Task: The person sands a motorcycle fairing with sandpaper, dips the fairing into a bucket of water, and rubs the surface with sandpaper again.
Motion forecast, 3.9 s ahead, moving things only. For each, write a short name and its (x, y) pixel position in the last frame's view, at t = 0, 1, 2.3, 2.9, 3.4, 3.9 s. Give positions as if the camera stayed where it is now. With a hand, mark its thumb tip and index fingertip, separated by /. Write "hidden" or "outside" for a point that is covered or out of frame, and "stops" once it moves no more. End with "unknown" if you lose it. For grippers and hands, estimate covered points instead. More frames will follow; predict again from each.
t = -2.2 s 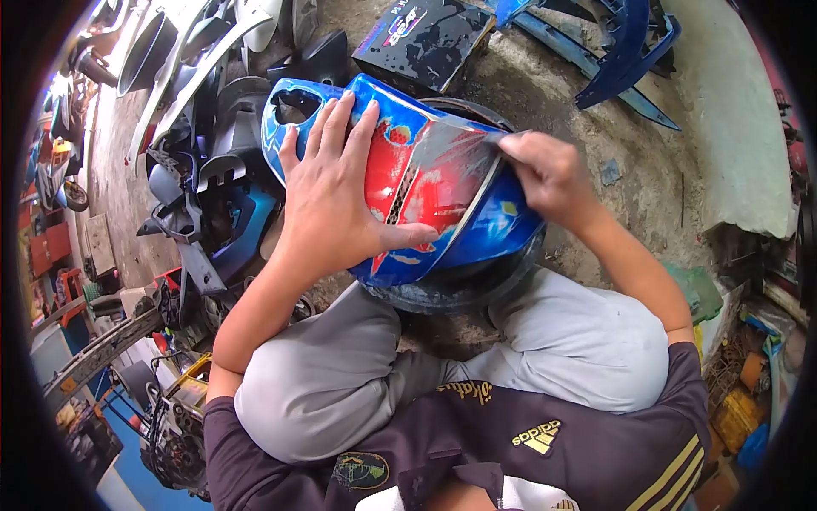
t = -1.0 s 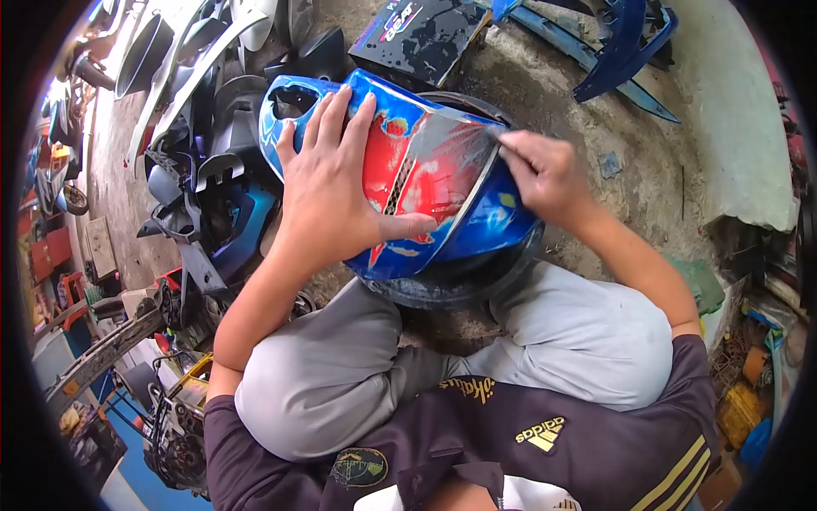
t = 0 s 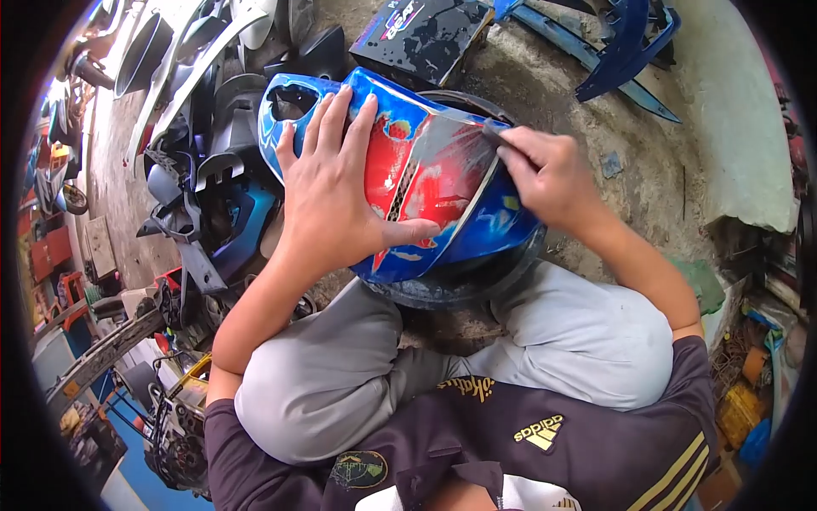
red and gray sandpaper sheet: (493, 132) (428, 104) (462, 135) (479, 146) (474, 189) (480, 166)
left hand: (425, 226)/(363, 98) (427, 233)/(367, 106) (429, 238)/(364, 107) (424, 220)/(364, 105) (408, 179)/(365, 96) (409, 168)/(366, 87)
right hand: (507, 146)/(498, 136) (446, 117)/(426, 108) (479, 147)/(459, 134) (487, 169)/(474, 153) (486, 205)/(473, 190) (490, 187)/(474, 178)

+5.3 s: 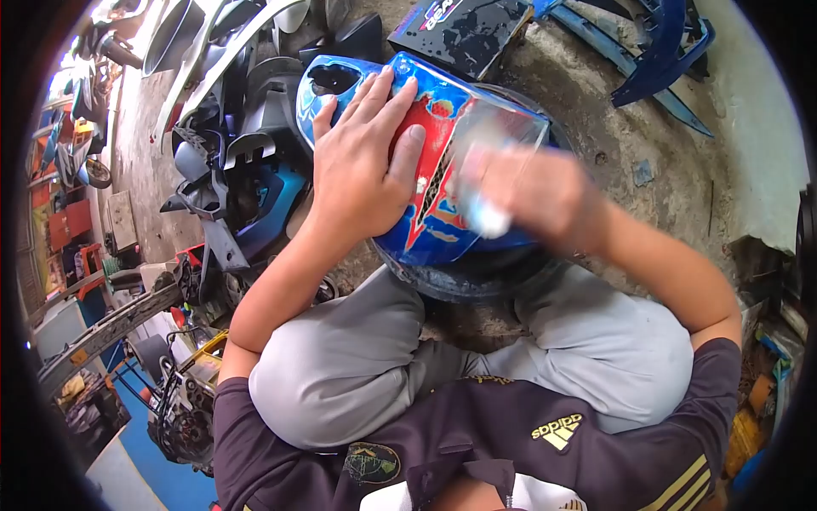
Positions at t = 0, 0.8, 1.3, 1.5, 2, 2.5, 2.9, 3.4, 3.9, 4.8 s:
blue and red motorcycle fairing: (434, 151) (444, 155) (439, 166) (432, 174) (421, 186) (429, 210) (435, 222) (433, 211) (428, 213) (408, 218)
red and gray sandpaper sheet: (483, 185) (519, 118) (570, 109) (559, 121) (545, 128) (535, 149) (617, 136) (560, 155) (537, 170) (467, 174)
left hand: (414, 133)/(406, 85) (420, 143)/(408, 85) (414, 173)/(403, 105) (413, 192)/(401, 119) (411, 204)/(390, 146) (413, 201)/(384, 145) (382, 191)/(386, 121) (415, 176)/(401, 115) (414, 173)/(399, 112) (411, 157)/(399, 112)
right hand: (509, 196)/(482, 183) (553, 127)/(541, 108) (567, 115)/(564, 105) (561, 131)/(552, 121) (551, 139)/(538, 120) (541, 154)/(520, 143) (618, 148)/(604, 125) (576, 171)/(558, 155) (538, 192)/(532, 171) (481, 206)/(443, 178)

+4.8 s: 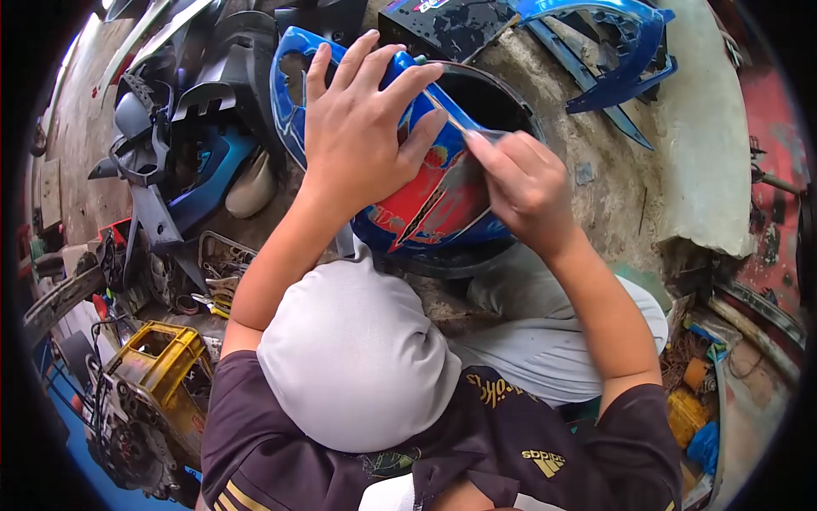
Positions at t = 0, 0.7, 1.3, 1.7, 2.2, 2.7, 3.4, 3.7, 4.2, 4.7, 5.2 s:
red and gray sandpaper sheet: (488, 137) (475, 130) (469, 124) (462, 113) (486, 137) (448, 103) (441, 97) (443, 94) (492, 141) (453, 112) (473, 119)
left hand: (437, 111)/(436, 66) (435, 112)/(433, 67) (433, 111)/(435, 69) (420, 101)/(429, 67) (411, 91)/(418, 41) (411, 95)/(416, 44) (410, 99)/(406, 33) (407, 99)/(403, 31) (410, 100)/(409, 30) stops
right hand: (490, 170)/(468, 135) (485, 168)/(469, 137) (470, 157)/(450, 124) (467, 143)/(448, 115) (482, 150)/(471, 130) (454, 133)/(434, 110) (450, 132)/(429, 105) (448, 123)/(427, 97) (490, 167)/(473, 141) (457, 141)/(438, 114) (475, 146)/(459, 119)

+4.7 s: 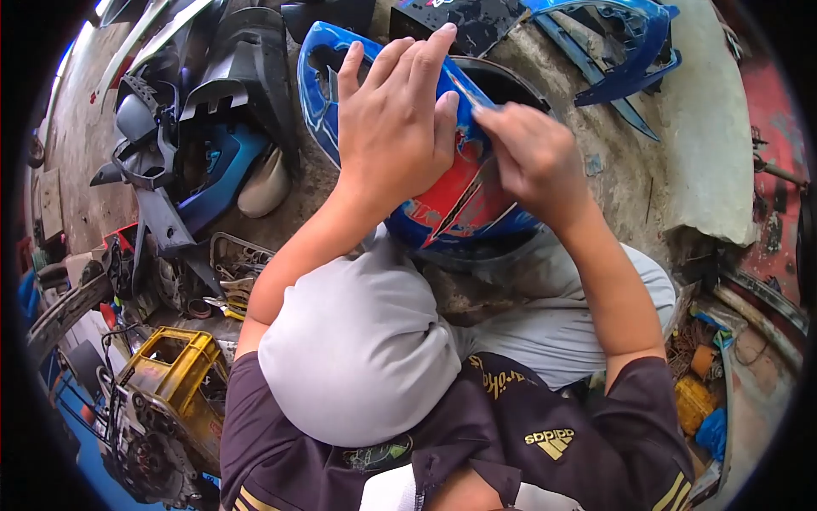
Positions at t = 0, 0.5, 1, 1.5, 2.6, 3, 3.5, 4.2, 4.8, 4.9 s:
blue and red motorcycle fairing: (457, 164) (459, 160) (460, 160) (461, 161) (459, 162) (461, 163) (477, 169) (487, 188) (489, 158) (492, 145)
red and gray sandpaper sheet: (490, 109) (508, 115) (511, 116) (485, 92) (523, 135) (564, 159) (594, 256) (685, 167) (504, 28) (482, 26)
left hand: (447, 95)/(447, 27) (451, 97)/(453, 28) (451, 97)/(455, 30) (451, 101)/(458, 33) (448, 95)/(449, 25) (451, 96)/(449, 26) (457, 96)/(466, 36) (472, 157)/(493, 78) (473, 119)/(438, 42) (478, 118)/(443, 41)
right hand: (493, 137)/(477, 110) (510, 142)/(496, 115) (509, 142)/(497, 121) (492, 124)/(478, 102) (519, 152)/(507, 132) (572, 119)/(566, 102) (627, 215)/(627, 190) (729, 144)/(724, 122) (509, 3)/outside (490, 4)/outside

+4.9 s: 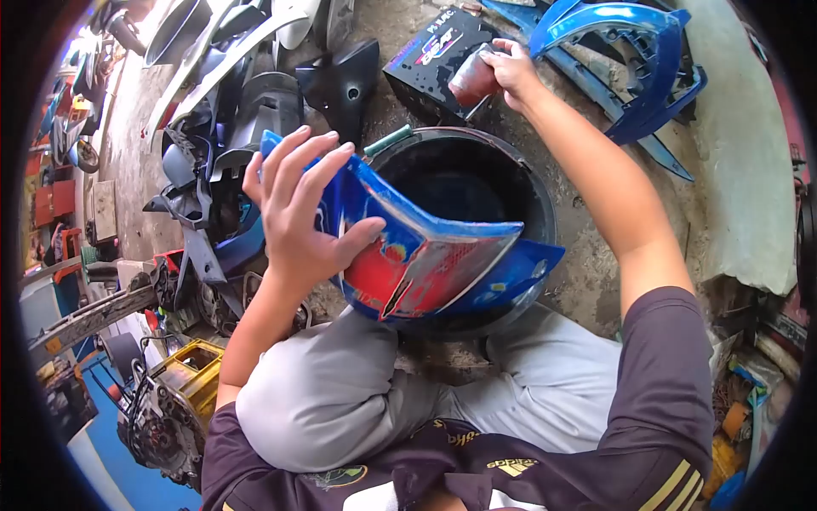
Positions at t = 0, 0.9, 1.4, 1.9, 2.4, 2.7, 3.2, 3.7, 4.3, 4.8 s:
blue and red motorcycle fairing: (402, 245) (397, 239) (379, 190) (441, 243) (378, 286) (412, 245) (471, 242) (460, 226) (457, 226) (462, 215)
red and gray sandpaper sheet: (474, 78) (479, 97) stops
left hand: (390, 219)/(347, 148) (308, 224)/(303, 197) (315, 205)/(254, 130) (427, 246)/(345, 158) (355, 284)/(242, 214) (387, 252)/(323, 183) (460, 227)/(497, 192) (463, 223)/(470, 212) (457, 255)/(478, 214) (457, 253)/(477, 215)
right hand: (475, 53)/(488, 41) (499, 258)/(486, 230) (502, 244)/(495, 211) (523, 236)/(526, 230) (493, 236)/(497, 227) (495, 235)/(495, 228) (459, 202)/(447, 195) (488, 195)/(474, 190) (507, 213)/(494, 209) (493, 194)/(483, 196)

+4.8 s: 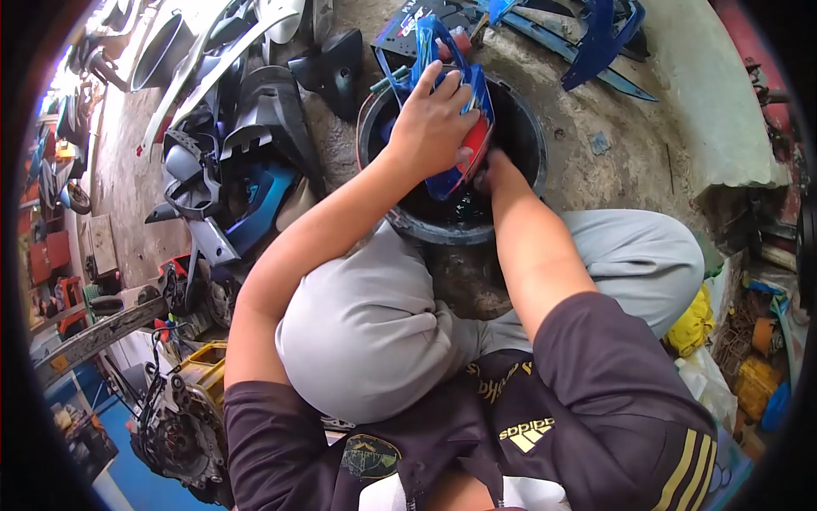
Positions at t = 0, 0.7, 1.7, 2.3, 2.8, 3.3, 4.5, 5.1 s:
small gray sandpaper piece: hidden hidden hidden hidden hidden (495, 139) (466, 97) (476, 109)
left hand: (464, 152)/(474, 114) (445, 150)/(453, 131) (452, 148)/(461, 130) (453, 150)/(454, 135) (456, 154)/(467, 120) (455, 138)/(460, 98) (449, 144)/(452, 101) (452, 145)/(455, 107)
right hand: (482, 134)/(474, 136) (484, 127)/(475, 135) (456, 125)/(445, 125) (459, 125)/(452, 122) (456, 123)/(453, 119) (487, 141)/(492, 123) (471, 118)/(462, 106) (481, 126)/(474, 118)

